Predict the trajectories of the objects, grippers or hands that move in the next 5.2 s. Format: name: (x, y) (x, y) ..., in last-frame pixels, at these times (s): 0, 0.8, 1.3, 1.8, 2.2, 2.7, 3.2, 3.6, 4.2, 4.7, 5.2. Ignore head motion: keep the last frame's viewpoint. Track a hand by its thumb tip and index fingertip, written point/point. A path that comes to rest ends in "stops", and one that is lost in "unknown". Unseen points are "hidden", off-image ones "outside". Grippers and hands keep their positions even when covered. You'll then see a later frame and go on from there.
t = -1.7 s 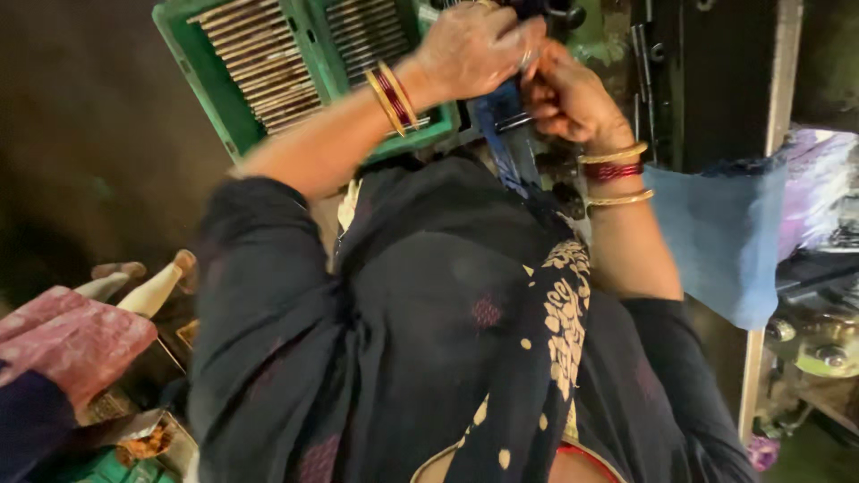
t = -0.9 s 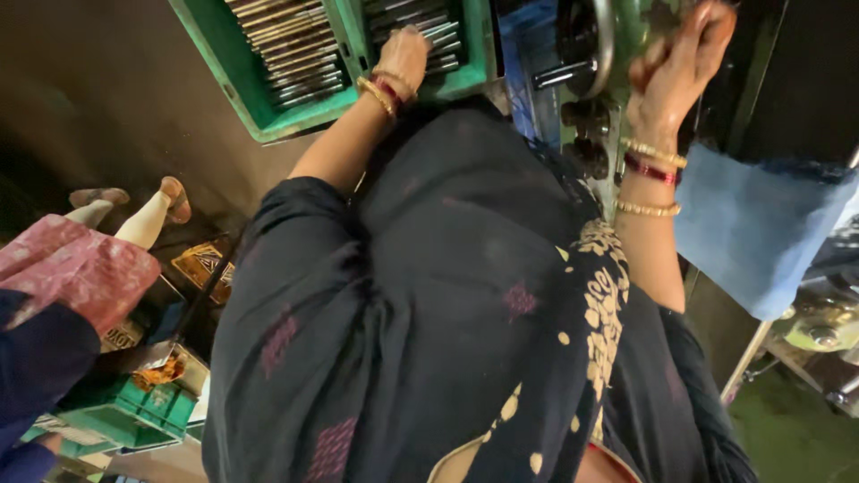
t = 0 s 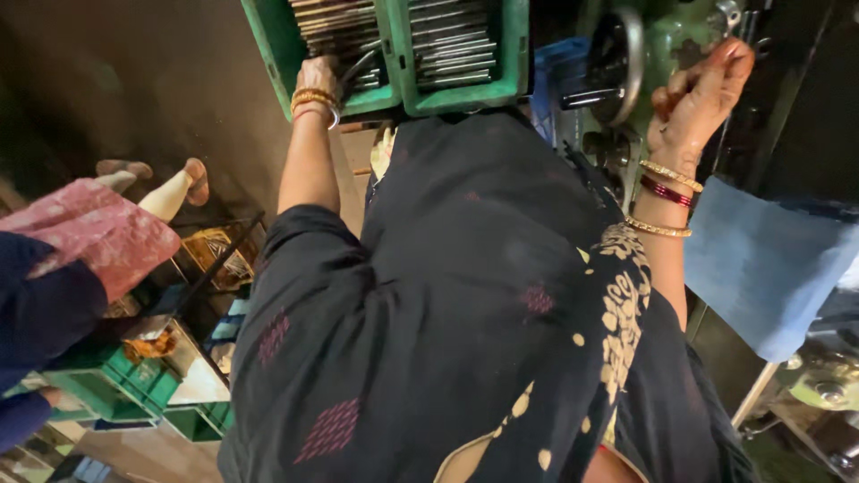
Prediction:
steel hex key: (722, 48) (659, 31) (659, 85) (669, 92) (682, 147) (698, 212) (769, 369) (751, 389) (749, 387) (746, 394) (737, 397)
round steel driving collar with pin: (726, 19) outside (708, 24) (683, 65) (631, 119) outside (649, 71) (643, 133) (651, 162) (670, 198) (684, 237)
steel shaft: (357, 66) (617, 26) (647, 57) (667, 67) (686, 76) outside (647, 71) (641, 133) (650, 162) (668, 198) (682, 237)
left hand: (341, 66)/(335, 46) (669, 11)/outside (712, 37)/(735, 19) (685, 98)/(718, 83) (688, 140)/(677, 126) (662, 16)/outside (675, 94)/(635, 76) (671, 150)/(636, 133) (679, 178)/(648, 160) (698, 213)/(671, 196) (704, 250)/(688, 236)
right hand: (733, 48)/(719, 54) (686, 16)/(660, 27) (695, 53)/(674, 63) (692, 74)/(663, 89) (637, 103)/(592, 130) (698, 210)/(681, 203) (768, 366)/(756, 356) (750, 387)/(738, 377) (749, 386)/(739, 378) (746, 391)/(736, 384) (736, 394)/(727, 387)

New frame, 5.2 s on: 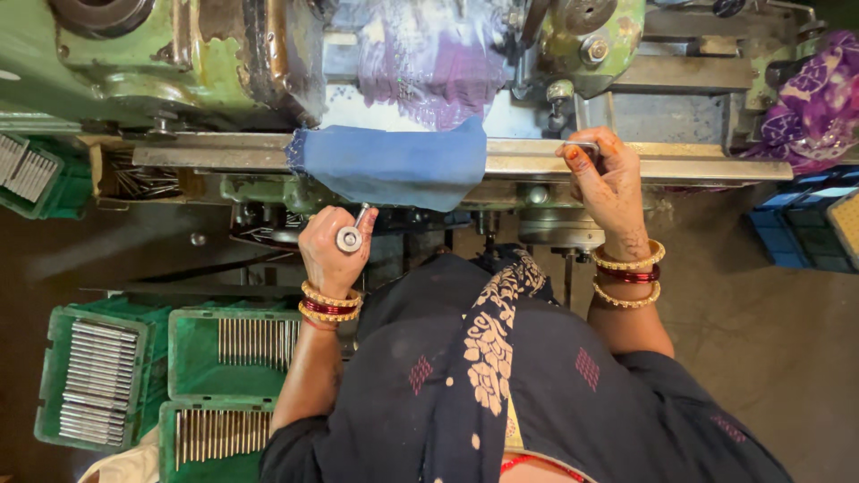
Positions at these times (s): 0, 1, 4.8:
round steel driving collar with pin: (349, 239) outside hidden
steel shaft: (349, 240) outside hidden
left hand: (373, 212)/(347, 236) outside unknown
right hand: (569, 150)/(567, 155) outside (703, 17)/outside

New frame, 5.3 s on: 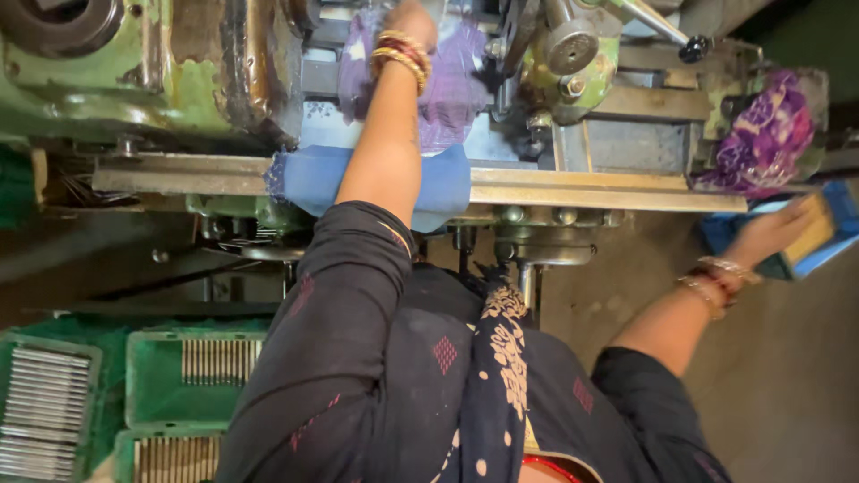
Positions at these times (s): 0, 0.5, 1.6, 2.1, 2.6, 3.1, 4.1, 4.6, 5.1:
steel hex key: hidden hidden hidden hidden (274, 170) (259, 183) (212, 245) hidden hidden
round steel driving collar with pin: hidden hidden hidden hidden (252, 164) (240, 180) (191, 241) (180, 264) (186, 273)
steel shaft: hidden hidden hidden hidden hidden hidden (128, 342) (212, 300) (208, 312)
metal feed handwheel: (545, 247) (551, 248) hidden hidden hidden hidden hidden hidden (519, 268)
right hand: (811, 179)/(807, 170) (580, 228)/(582, 220) (193, 284)/(208, 294) (215, 194)/(212, 184) (265, 160)/(272, 165) (253, 175)/(261, 182) (203, 234)/(212, 243) (197, 252)/(202, 251) (212, 255)/(219, 257)

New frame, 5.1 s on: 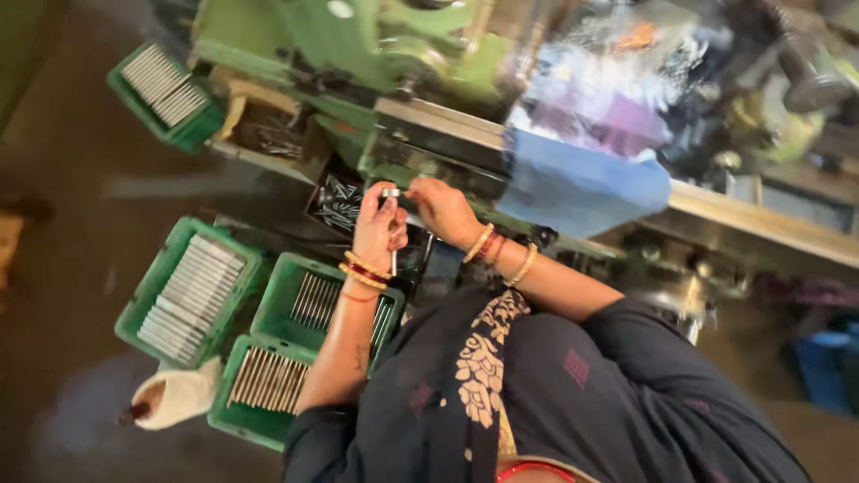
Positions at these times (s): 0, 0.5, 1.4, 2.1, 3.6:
steel hex key: hidden hidden (563, 197) (692, 198) (729, 192)
round steel driving collar with pin: (391, 195) (425, 207) (376, 224) (468, 228) (560, 208)
steel shaft: (393, 235) (386, 215) (376, 225) (468, 230) (559, 209)
left hand: (396, 199)/(393, 184) (429, 220)/(418, 208) (401, 204)/(380, 226) (492, 210)/(467, 225) (589, 193)/(560, 203)
right hand: (420, 185)/(418, 191) (428, 215)/(431, 234) (560, 200)/(546, 208) (690, 200)/(675, 204) (728, 191)/(719, 192)

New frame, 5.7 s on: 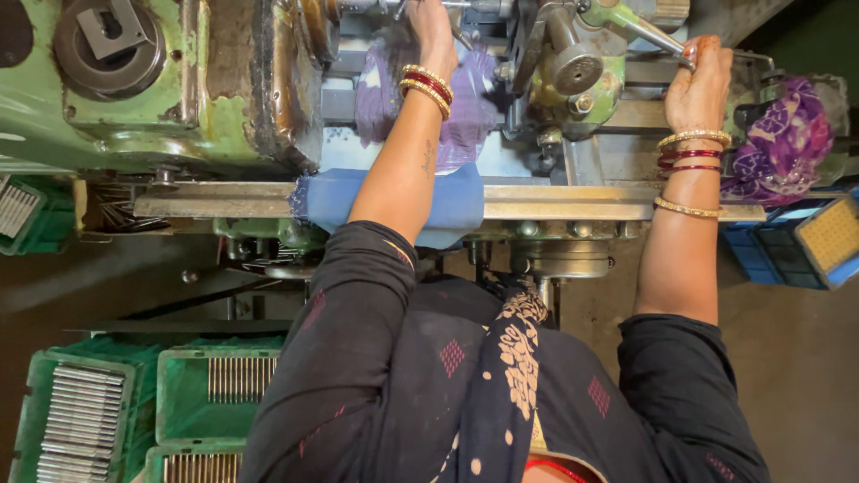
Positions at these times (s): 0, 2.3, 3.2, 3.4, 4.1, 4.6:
steel shaft: hidden hidden (436, 24) (426, 26) (439, 33) (152, 291)
right hand: (696, 68)/(692, 47) (670, 69)/(674, 64) (690, 68)/(684, 42) (758, 57)/(765, 20) (625, 230)/(624, 219) (412, 272)/(410, 268)

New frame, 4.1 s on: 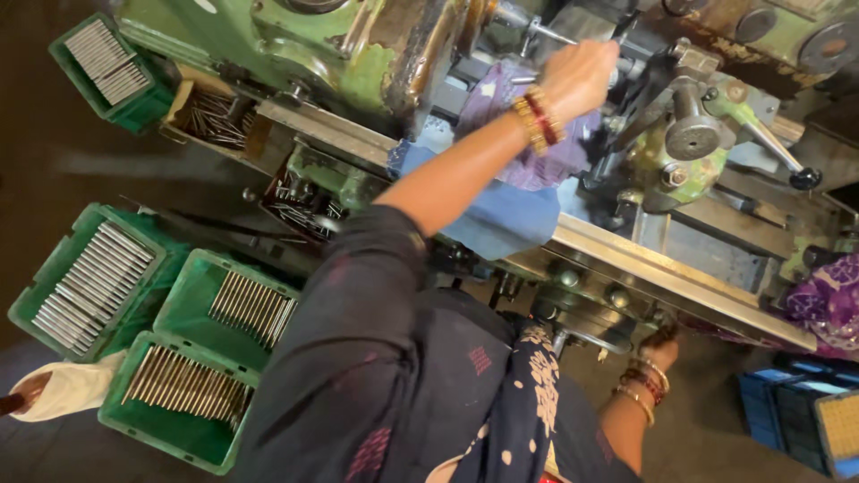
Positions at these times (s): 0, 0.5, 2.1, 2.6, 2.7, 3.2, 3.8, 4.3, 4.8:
steel hex key: hidden hidden hidden hidden hidden (266, 164) (231, 203) (287, 214) hidden
round steel driving collar with pin: hidden (205, 172) hidden (336, 156) (329, 153) (248, 163) (207, 203) (268, 222) (312, 225)
steel shaft: (557, 78) (219, 193) hidden hidden hidden hidden hidden hidden hidden
steel shaft: hidden hidden hidden hidden hidden hidden (188, 242) (279, 263) (251, 229)
left hand: (594, 77)/(597, 61) (201, 171)/(198, 163) (275, 301)/(269, 286) (199, 371)/(195, 368) (213, 392)/(214, 393) (228, 386)/(222, 394) (182, 239)/(179, 230) (257, 220)/(255, 213) (312, 226)/(293, 228)
right hand: (651, 325)/(654, 315) (442, 276)/(440, 272) (328, 171)/(329, 166) (352, 158)/(357, 160) (346, 157)/(347, 154) (260, 157)/(268, 160) (218, 199)/(227, 209) (283, 201)/(289, 211) (338, 222)/(352, 249)

